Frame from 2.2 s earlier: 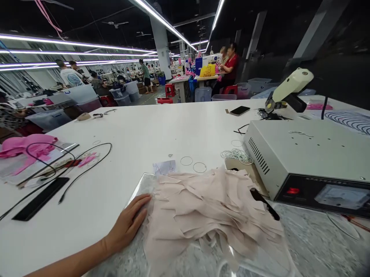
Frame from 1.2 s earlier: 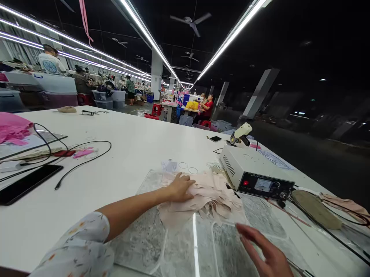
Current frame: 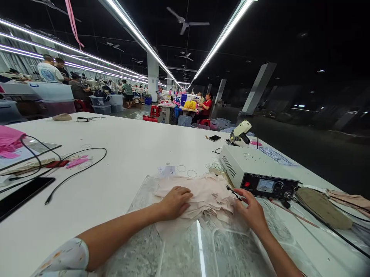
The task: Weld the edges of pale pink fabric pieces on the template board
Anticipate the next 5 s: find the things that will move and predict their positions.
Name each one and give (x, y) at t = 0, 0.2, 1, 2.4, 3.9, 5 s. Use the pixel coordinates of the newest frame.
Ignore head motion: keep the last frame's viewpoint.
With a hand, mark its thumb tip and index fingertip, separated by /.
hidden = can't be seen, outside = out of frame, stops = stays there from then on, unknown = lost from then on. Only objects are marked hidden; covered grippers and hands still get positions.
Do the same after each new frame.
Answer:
single pale pink fabric piece: hidden hidden (190, 214) hidden (201, 261) hidden
left hand: (187, 206)/(193, 199) (188, 199)/(189, 201) (185, 199)/(189, 203) (196, 214)/(201, 209) (199, 239)/(202, 220) (202, 216)/(202, 184)
right hand: (236, 199)/(231, 192) (218, 206)/(214, 201) (227, 212)/(224, 215) unknown

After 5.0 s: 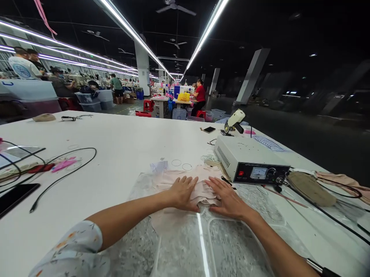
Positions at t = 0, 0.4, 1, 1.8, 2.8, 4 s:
stack of pale pink fabric pieces: (192, 190) (190, 187) (191, 181) (200, 197) (199, 198) (201, 195)
left hand: (198, 210)/(196, 178) (191, 195)/(195, 179) (192, 174)/(190, 171) (192, 183)/(193, 173) (186, 199)/(187, 189) (176, 258)/(178, 267)
right hand: (212, 205)/(207, 181) (211, 189)/(202, 175) (203, 169)/(204, 167) (219, 175)/(219, 172) (207, 192)/(202, 184) (250, 251)/(243, 252)

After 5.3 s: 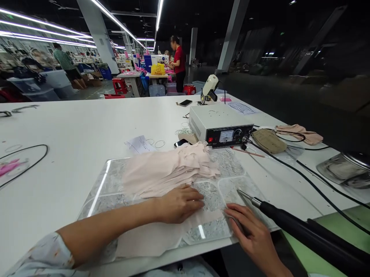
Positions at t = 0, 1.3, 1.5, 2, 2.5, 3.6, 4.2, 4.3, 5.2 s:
black handheld ultrasonic welding tool: (301, 232) (301, 232) (301, 232) (301, 232) (303, 228) (271, 220) (270, 220) (271, 219) (265, 213)
left hand: (199, 209)/(205, 206) (203, 224)/(210, 223) stops
right hand: (231, 220)/(224, 210) (232, 222)/(223, 211) (232, 222)/(223, 211) (232, 221)/(224, 211) (289, 227)/(305, 214) (294, 223)/(286, 217) (287, 220)/(280, 218) (288, 220)/(282, 217) (276, 212)/(272, 210)

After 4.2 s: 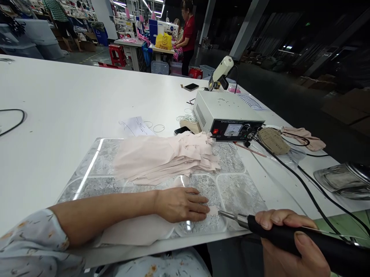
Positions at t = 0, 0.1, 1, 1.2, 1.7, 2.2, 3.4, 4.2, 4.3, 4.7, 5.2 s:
black handheld ultrasonic welding tool: (301, 242) (301, 241) (294, 232) (300, 237) (303, 242) (299, 241) (292, 244) (295, 249) (294, 247) (291, 243) (286, 239)
left hand: (198, 220)/(204, 220) (198, 219)/(204, 219) (198, 220)/(205, 218) (198, 220)/(205, 218) (198, 221)/(205, 219) (194, 221)/(202, 220) (194, 221)/(202, 220) (194, 219)/(203, 221) (194, 220)/(204, 221) (190, 222)/(203, 217) (188, 222)/(205, 215)
right hand: (297, 231)/(288, 226) (299, 231)/(290, 226) (286, 221)/(280, 217) (294, 226)/(287, 221) (291, 228)/(284, 220) (290, 230)/(284, 222) (282, 234)/(275, 226) (284, 235)/(279, 227) (282, 233)/(278, 225) (280, 229)/(276, 222) (279, 227)/(276, 220)

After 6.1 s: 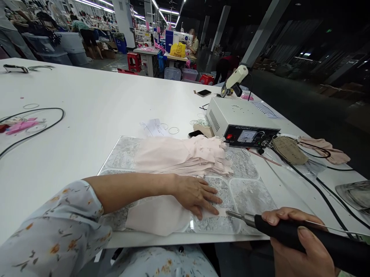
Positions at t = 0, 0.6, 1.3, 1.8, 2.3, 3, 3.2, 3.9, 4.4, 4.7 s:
single pale pink fabric piece: (169, 213) (170, 212) (171, 213) (171, 212) (171, 214) (170, 213) (170, 213) (175, 209) (190, 213) (191, 212)
black handheld ultrasonic welding tool: (304, 239) (294, 243) (291, 242) (284, 241) (272, 240) (270, 240) (270, 240) (289, 241) (318, 245) (310, 241)
left hand: (202, 220)/(218, 216) (201, 220)/(218, 218) (202, 220)/(217, 219) (202, 220)/(216, 219) (202, 222)/(214, 223) (201, 221)/(216, 217) (201, 221)/(216, 218) (197, 219)/(203, 206) (199, 235)/(208, 219) (199, 231)/(208, 217)
right hand: (298, 230)/(295, 221) (289, 233)/(283, 225) (281, 228)/(275, 223) (276, 229)/(271, 223) (269, 228)/(266, 226) (261, 228)/(258, 224) (258, 228)/(255, 226) (279, 230)/(274, 223) (300, 230)/(293, 223) (295, 228)/(288, 220)

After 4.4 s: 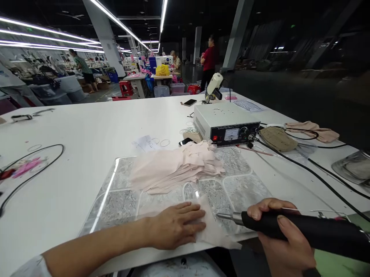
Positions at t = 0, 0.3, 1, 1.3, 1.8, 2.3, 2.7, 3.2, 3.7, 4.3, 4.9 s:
single pale pink fabric piece: (186, 221) (187, 220) (187, 219) (187, 219) (188, 220) (189, 217) (191, 216) stops
black handheld ultrasonic welding tool: (295, 227) (292, 225) (293, 225) (293, 226) (296, 227) (286, 215) (282, 210) (281, 209) (277, 206) (271, 208) (276, 212)
left hand: (197, 242)/(205, 224) (196, 238)/(204, 222) (196, 235)/(205, 222) (196, 236)/(205, 224) (196, 235)/(206, 224) (198, 230)/(207, 219) (197, 215)/(210, 210) (195, 209)/(212, 203) (196, 211)/(210, 205) (197, 211)/(209, 203) (199, 210)/(209, 204)
right hand: (278, 215)/(273, 210) (277, 215)/(270, 208) (280, 215)/(274, 209) (281, 216)/(274, 210) (282, 217)/(275, 211) (270, 206)/(265, 201) (267, 201)/(263, 195) (265, 199)/(260, 193) (260, 194)/(260, 191) (264, 200)/(263, 195) (266, 202)/(265, 198)

